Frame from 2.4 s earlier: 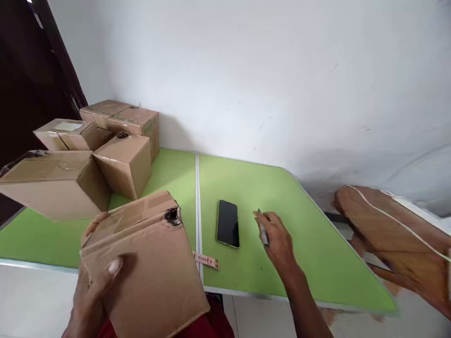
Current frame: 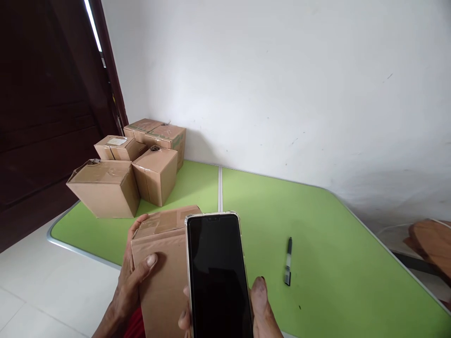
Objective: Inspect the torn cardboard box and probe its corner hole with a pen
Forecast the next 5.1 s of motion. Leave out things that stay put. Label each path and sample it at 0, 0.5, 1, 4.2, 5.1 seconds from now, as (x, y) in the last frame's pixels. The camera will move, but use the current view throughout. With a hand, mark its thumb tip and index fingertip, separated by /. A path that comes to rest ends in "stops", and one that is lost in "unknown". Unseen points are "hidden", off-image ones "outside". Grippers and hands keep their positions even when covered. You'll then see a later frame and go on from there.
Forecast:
taped cardboard box with small corner hole: (162, 272) (162, 274) (164, 271) (146, 235) (148, 210)
black smartphone: (218, 277) (229, 275) (241, 272) (236, 231) (236, 231)
left hand: (155, 247)/(145, 217) (158, 249)/(147, 217) (144, 242)/(134, 215) (154, 301)/(124, 258) (120, 202)/(73, 188)

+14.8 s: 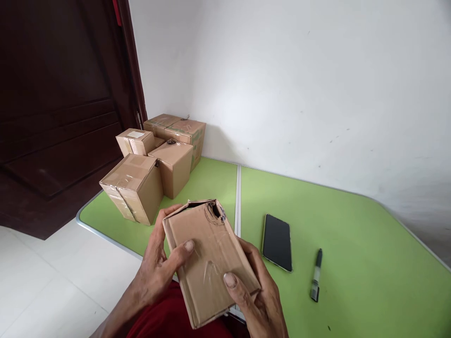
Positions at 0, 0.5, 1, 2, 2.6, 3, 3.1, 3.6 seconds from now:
torn cardboard box with loose flap and corner hole: (210, 261) (205, 279) (204, 285) (209, 287) (207, 289) (201, 292) stops
left hand: (191, 234)/(182, 210) (200, 251)/(184, 234) (203, 256)/(188, 245) (186, 261)/(192, 243) (201, 257)/(191, 248) (196, 252)/(181, 253) (196, 254)/(177, 256) (198, 252)/(184, 255)
right hand: (228, 265)/(227, 238) (222, 278)/(228, 248) (222, 290)/(228, 259) (233, 279)/(231, 255) (230, 266)/(226, 260) (223, 276)/(218, 268) (222, 278)/(216, 267) (220, 272)/(218, 268)

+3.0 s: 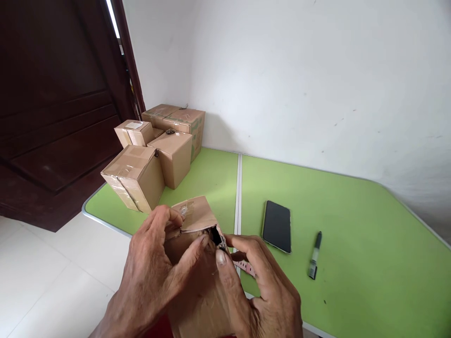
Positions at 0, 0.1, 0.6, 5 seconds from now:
black and grey pen: (315, 255) (315, 255) (315, 255) (377, 287)
right hand: (222, 253)/(218, 246) (221, 255)/(215, 246) (219, 250)/(217, 247) (288, 246)/(277, 248)

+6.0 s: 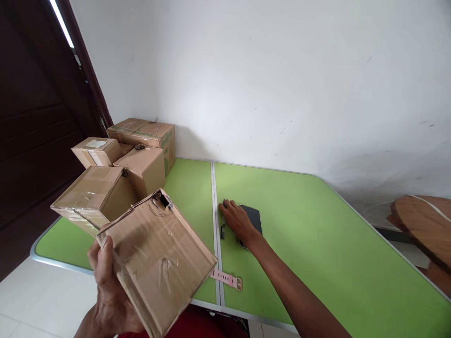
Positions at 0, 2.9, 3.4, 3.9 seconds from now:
taped cardboard box with small corner hole: (93, 197) (93, 197) (113, 209) (177, 233)
torn cardboard box with loose flap and corner hole: (159, 261) hidden hidden (311, 173)
black and grey pen: (223, 227) (220, 213) stops
left hand: (166, 301)/(103, 244) (27, 216)/outside (87, 205)/(106, 203) (140, 258)/(120, 211)

